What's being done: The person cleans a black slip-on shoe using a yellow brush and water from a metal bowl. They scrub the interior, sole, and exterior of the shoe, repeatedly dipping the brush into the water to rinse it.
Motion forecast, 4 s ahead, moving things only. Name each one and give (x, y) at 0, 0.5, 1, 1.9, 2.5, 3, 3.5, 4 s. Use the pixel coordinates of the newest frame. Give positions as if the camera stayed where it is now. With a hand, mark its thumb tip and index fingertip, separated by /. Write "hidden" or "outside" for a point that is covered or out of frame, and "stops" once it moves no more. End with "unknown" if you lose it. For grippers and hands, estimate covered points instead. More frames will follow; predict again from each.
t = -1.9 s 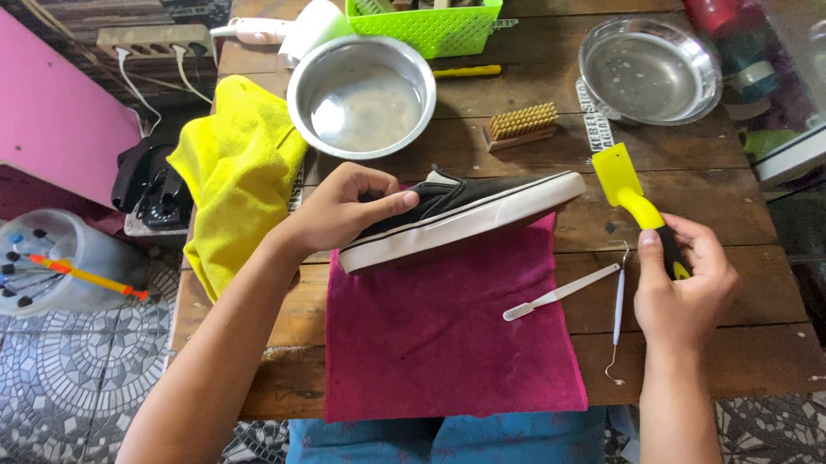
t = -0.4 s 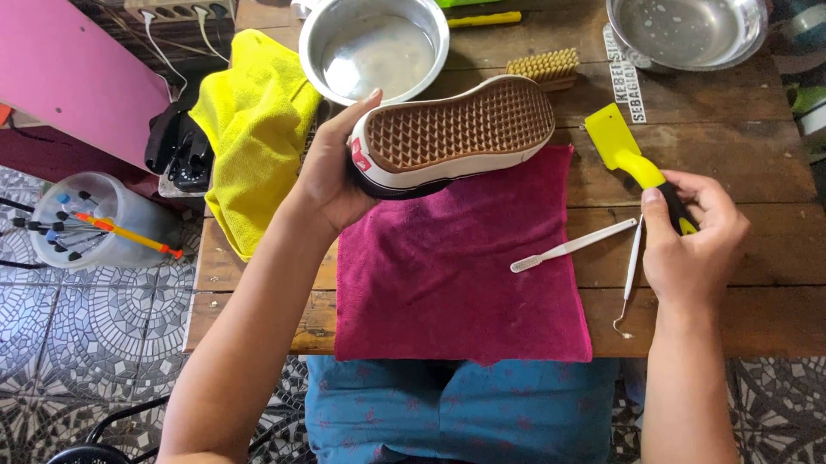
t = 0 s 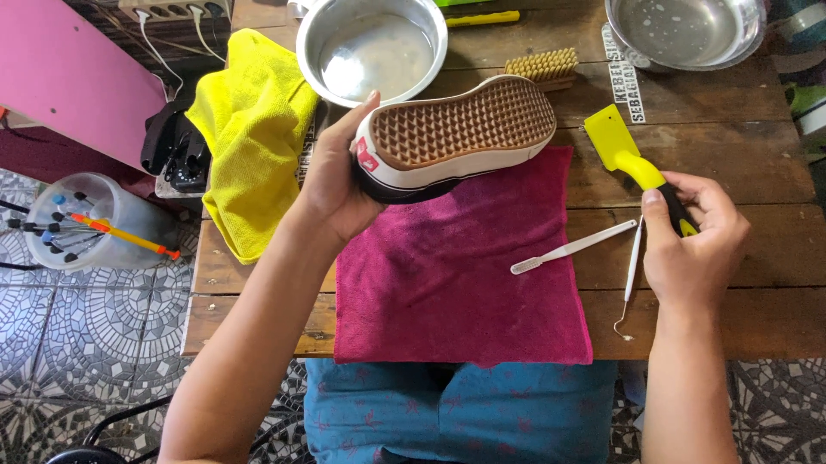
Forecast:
black slip-on shoe: (453, 137) (462, 138) (463, 156) (463, 165) (462, 165) (474, 161) (525, 169) (515, 209)
yellow scrub brush: (635, 162) (635, 163) (633, 166) (702, 95) (788, 12) (799, 22) (772, 19) (730, 11)
left hand: (380, 96)/(421, 103) (400, 91)/(438, 103) (407, 182)/(396, 154) (401, 189)/(354, 193) (402, 187)/(371, 193) (428, 165)/(420, 170) (485, 113)/(437, 147) (485, 69)/(429, 124)
right hand: (655, 193)/(661, 176) (655, 193)/(663, 177) (653, 196)/(659, 178) (754, 132)/(744, 119) (805, 29)/(823, 26) (806, 29)/(823, 15) (786, 33)/(799, 47) (748, 35)/(774, 31)

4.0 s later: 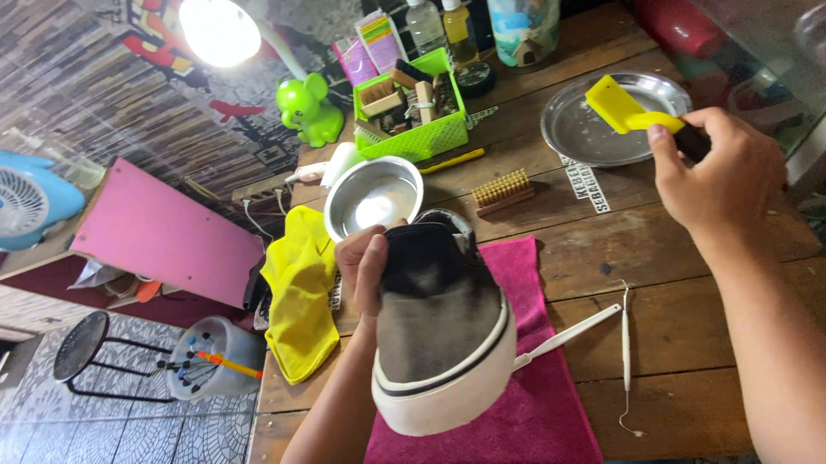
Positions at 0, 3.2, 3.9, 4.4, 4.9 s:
black slip-on shoe: (439, 322) (410, 315) (396, 309) stops
yellow scrub brush: (639, 116) (689, 187) (531, 404) (495, 410) (509, 403)
left hand: (384, 236)/(369, 270) (432, 289)/(396, 309) (456, 415)/(473, 322) (450, 399)/(472, 323) (438, 405)/(474, 324)
right hand: (660, 130)/(688, 120) (724, 209)/(708, 173) (548, 434)/(557, 414) (501, 431)/(524, 419) (513, 417)/(539, 415)

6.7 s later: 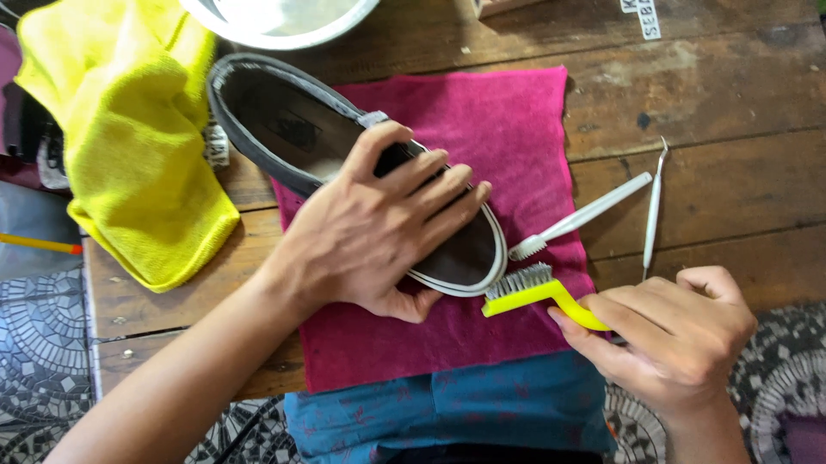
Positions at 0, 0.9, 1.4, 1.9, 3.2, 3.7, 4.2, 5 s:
black slip-on shoe: (355, 174) (355, 174) (359, 174) (357, 179) (355, 182) (355, 181) (353, 181) (367, 162)
yellow scrub brush: (545, 291) (503, 315) (510, 306) (500, 306) (502, 298) (521, 290) (614, 276) (614, 261)
left hand: (448, 294)/(483, 185) (432, 362)/(493, 185) (432, 364)/(491, 181) (437, 367)/(488, 177) (447, 370)/(483, 163) (450, 367)/(481, 158) (454, 321)/(489, 157) (456, 229)/(445, 148)
right hand: (553, 300)/(587, 314) (507, 326)/(541, 334) (512, 314)/(549, 322) (500, 318)/(535, 322) (495, 311)/(526, 330) (516, 308)/(548, 319) (611, 297)/(648, 307) (622, 279)/(655, 280)

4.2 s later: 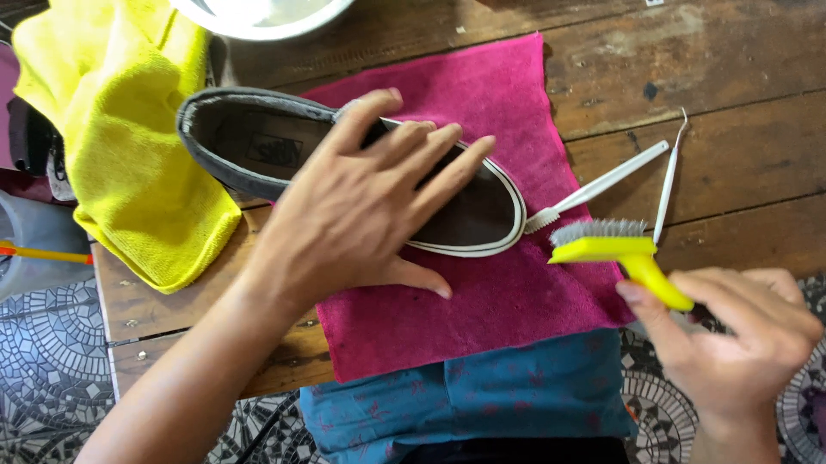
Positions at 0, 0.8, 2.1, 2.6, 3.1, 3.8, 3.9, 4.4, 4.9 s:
black slip-on shoe: (348, 170) (359, 148) (384, 172) (358, 170) (379, 189) (354, 219) (353, 219) (367, 230) (368, 238)
yellow scrub brush: (625, 254) (623, 239) (605, 191) (552, 195) (637, 141) (514, 95) (505, 116) (501, 192) (534, 144)
left hand: (460, 308)/(486, 137) (455, 212)/(439, 129) (484, 235)/(449, 159) (462, 221)/(457, 133) (399, 220)/(360, 188) (400, 199)/(408, 99) (401, 209)/(411, 101) (416, 237)/(428, 116) (420, 239)/(425, 126)
right hand: (622, 276)/(661, 285) (633, 257)/(667, 256) (649, 160)/(659, 213) (567, 150)/(677, 223) (639, 169)/(666, 157) (561, 123)/(540, 93) (555, 142)/(532, 115) (549, 212)/(515, 180) (589, 161)/(549, 144)

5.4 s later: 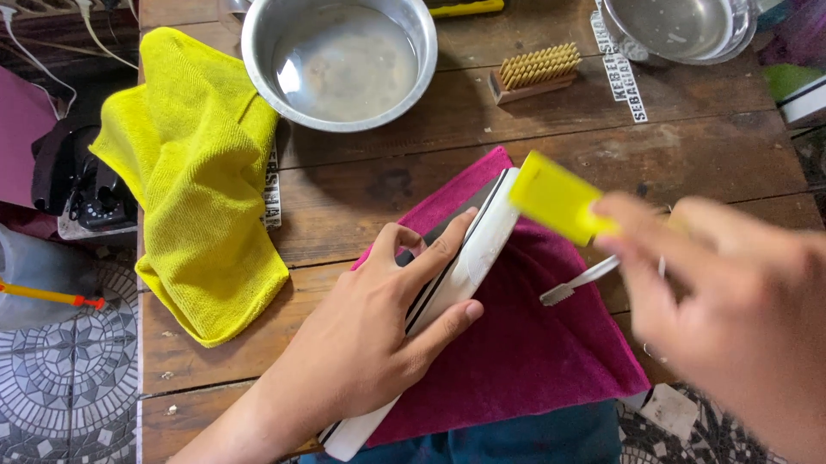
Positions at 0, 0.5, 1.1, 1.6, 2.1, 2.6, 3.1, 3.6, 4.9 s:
black slip-on shoe: (429, 303) (436, 303) (433, 303) (433, 302) (430, 302) (436, 308) (435, 316) (435, 308) (463, 276)
yellow scrub brush: (578, 209) (556, 252) (546, 264) (564, 213) (556, 225) (546, 259) (567, 207) (549, 271) (590, 172)
right hand: (610, 232)/(596, 209) (590, 274)/(569, 247) (583, 279)/(557, 252) (601, 236)/(591, 215) (594, 241)/(575, 225) (579, 281)/(555, 249) (607, 216)/(591, 207) (586, 282)/(560, 263) (609, 186)/(596, 162)

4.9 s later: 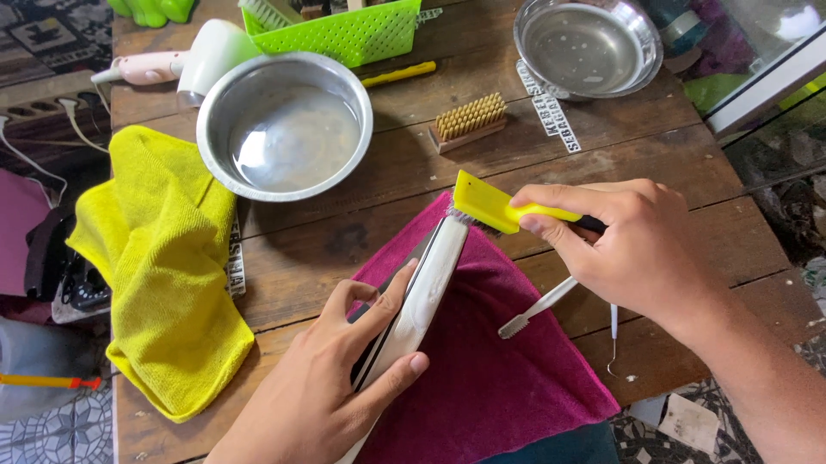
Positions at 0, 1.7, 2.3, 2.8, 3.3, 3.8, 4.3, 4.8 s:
black slip-on shoe: (407, 322) hidden hidden hidden (400, 292) (410, 323) (384, 362) (383, 363)
yellow scrub brush: (514, 210) (604, 46) (623, 23) (635, 17) (645, 25) (689, 73) (526, 312) (520, 325)
right hand: (532, 221)/(518, 201) (620, 62)/(620, 35) (644, 41)/(645, 6) (658, 42)/(657, 12) (654, 39)/(659, 8) (717, 72)/(708, 51) (542, 318)/(539, 293) (534, 322)/(532, 293)

